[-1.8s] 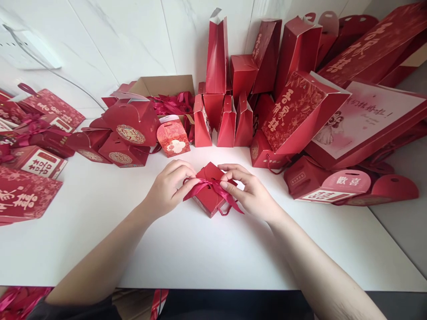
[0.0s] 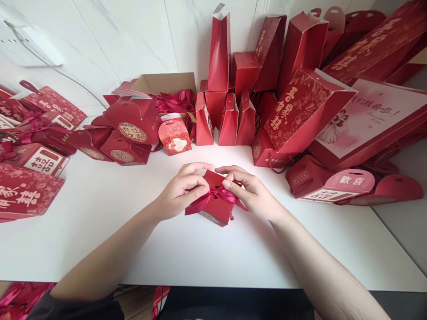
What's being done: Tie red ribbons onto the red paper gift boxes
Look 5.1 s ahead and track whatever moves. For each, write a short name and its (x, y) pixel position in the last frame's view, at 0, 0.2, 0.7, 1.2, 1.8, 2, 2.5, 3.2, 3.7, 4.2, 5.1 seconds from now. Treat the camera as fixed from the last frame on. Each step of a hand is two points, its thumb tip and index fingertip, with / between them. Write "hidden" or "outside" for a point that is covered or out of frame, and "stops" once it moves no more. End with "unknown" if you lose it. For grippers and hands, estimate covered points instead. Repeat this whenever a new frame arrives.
small red gift box with cord handles: (216, 198) (218, 201) (218, 202) (218, 200) (218, 198) (218, 198) (217, 192) stops
left hand: (205, 186)/(205, 196) (208, 191)/(202, 203) (213, 202)/(203, 203) (215, 204)/(202, 201) (214, 203)/(196, 200) (210, 191)/(201, 198) (202, 184)/(197, 196) (202, 179)/(196, 194) (199, 205)/(203, 195) (194, 194)/(196, 198) (200, 191)/(197, 203)
right hand: (225, 182)/(228, 194) (226, 182)/(232, 197) (229, 182)/(234, 198) (227, 187)/(234, 196) (229, 185)/(236, 195) (227, 185)/(235, 193) (228, 181)/(235, 190) (231, 178)/(231, 187) (229, 190)/(230, 194) (227, 188)/(224, 192) (230, 176)/(233, 191)

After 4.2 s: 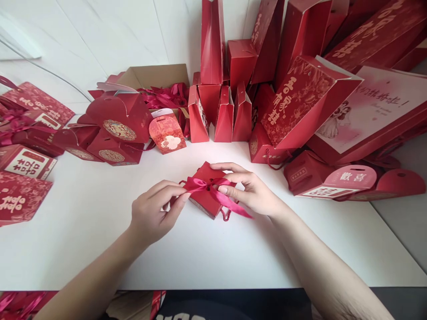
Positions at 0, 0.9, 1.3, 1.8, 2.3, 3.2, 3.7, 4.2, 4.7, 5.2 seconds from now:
small red gift box with cord handles: (209, 189) (212, 191) (212, 193) (212, 191) (213, 190) (210, 196) (211, 199) (210, 202) (209, 202) (202, 202)
red satin ribbon: (209, 187) (212, 188) (212, 190) (212, 188) (214, 187) (209, 194) (209, 195) (202, 197) stops
left hand: (187, 197)/(189, 200) (193, 192)/(190, 205) (191, 196)/(195, 215) (196, 198)/(194, 210) (196, 203)/(196, 213) (192, 195)/(196, 200) (194, 188)/(190, 206) (195, 187)/(191, 203) (192, 182)/(181, 198) (183, 187)/(181, 185)
right hand: (221, 190)/(218, 194) (225, 177)/(228, 191) (221, 180)/(226, 188) (223, 177)/(229, 186) (224, 173)/(230, 184) (227, 176)/(224, 178) (222, 197)/(229, 200) (204, 198)/(203, 198) (208, 196)/(205, 193) (215, 195)/(221, 196)

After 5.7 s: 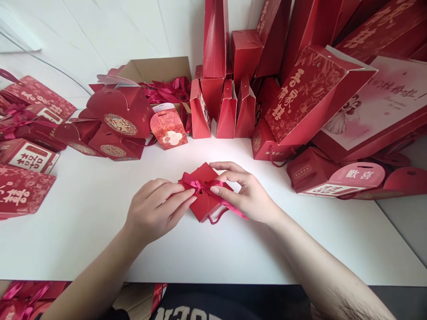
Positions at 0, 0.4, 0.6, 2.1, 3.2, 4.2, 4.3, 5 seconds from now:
small red gift box with cord handles: (204, 193) (207, 192) (206, 194) (208, 189) (215, 197) (211, 197) (211, 196) (208, 188)
red satin ribbon: (202, 188) (205, 187) (203, 188) (205, 183) (211, 191) (208, 192) (208, 192) (205, 183)
left hand: (188, 198)/(194, 192) (193, 191)/(198, 191) (191, 189)/(192, 196) (194, 188)/(184, 203) (214, 188)/(212, 188) (196, 182)/(189, 199) (196, 182)/(190, 198) (191, 177)/(185, 193)
right hand: (212, 189)/(213, 191) (215, 182)/(217, 191) (213, 183)/(214, 192) (215, 180)/(225, 192) (217, 179)/(223, 190) (222, 181)/(230, 194) (222, 181)/(230, 194) (225, 177)/(226, 179)

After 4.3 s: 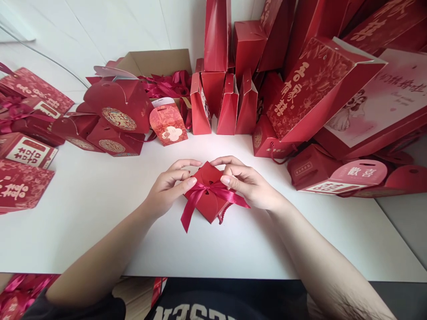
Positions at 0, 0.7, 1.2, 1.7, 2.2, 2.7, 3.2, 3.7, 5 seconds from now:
small red gift box with cord handles: (210, 193) (208, 185) (204, 181) (201, 185) (203, 185) (204, 194) (208, 196) (208, 196) (210, 188)
red satin ribbon: (207, 188) (205, 179) (201, 176) (200, 179) (202, 180) (203, 190) (206, 192) (207, 192) (211, 185)
left hand: (195, 178)/(189, 194) (190, 174)/(184, 190) (183, 168)/(177, 184) (186, 172)/(171, 187) (188, 172)/(173, 187) (192, 177)/(177, 192) (204, 194)/(184, 196) (205, 221)/(188, 197) (193, 181)/(184, 195)
right hand: (222, 178)/(230, 191) (225, 173)/(225, 176) (226, 175)/(237, 194) (224, 179)/(229, 193) (227, 181)/(244, 192) (224, 177)/(228, 185) (217, 188)/(229, 198) (219, 187)/(233, 201) (222, 176)/(232, 187)

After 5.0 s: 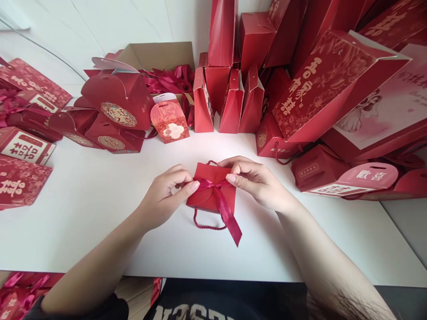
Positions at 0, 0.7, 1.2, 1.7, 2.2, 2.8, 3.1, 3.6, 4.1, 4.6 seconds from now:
small red gift box with cord handles: (213, 188) (214, 187) (213, 187) (214, 187) (212, 186) (214, 189) (211, 191) (207, 187) (208, 182) (209, 179)
red satin ribbon: (215, 186) (215, 184) (214, 184) (214, 184) (206, 184) (200, 188) (201, 186) (197, 187) (204, 175) (205, 173)
left hand: (196, 181)/(187, 195) (195, 182)/(185, 196) (194, 182)/(184, 195) (193, 197)/(193, 196) (194, 191)/(193, 190) (196, 189)/(200, 174) (195, 183)/(195, 175) (192, 179)/(190, 183) (192, 176)/(186, 183) (193, 190)/(186, 199)
right hand: (227, 177)/(236, 188) (229, 178)/(242, 186) (228, 176)/(238, 185) (229, 176)/(234, 182) (216, 196)/(215, 192) (214, 198)/(205, 190) (205, 188)/(203, 189) (207, 191)/(195, 191) (215, 175)/(193, 166) (210, 172)/(194, 155)

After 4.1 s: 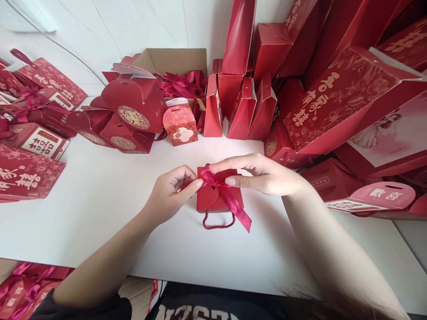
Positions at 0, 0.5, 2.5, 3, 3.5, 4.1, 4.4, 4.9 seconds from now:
red satin ribbon: (215, 182) (216, 180) (216, 189) (218, 191) (215, 183) (217, 185) stops
left hand: (202, 182)/(195, 188) (203, 195)/(195, 204) (198, 191)/(211, 182) (197, 193)/(218, 191) (212, 183)/(213, 180) (213, 182)/(212, 184) stops
right hand: (227, 183)/(206, 174) (220, 179)/(205, 161) unknown

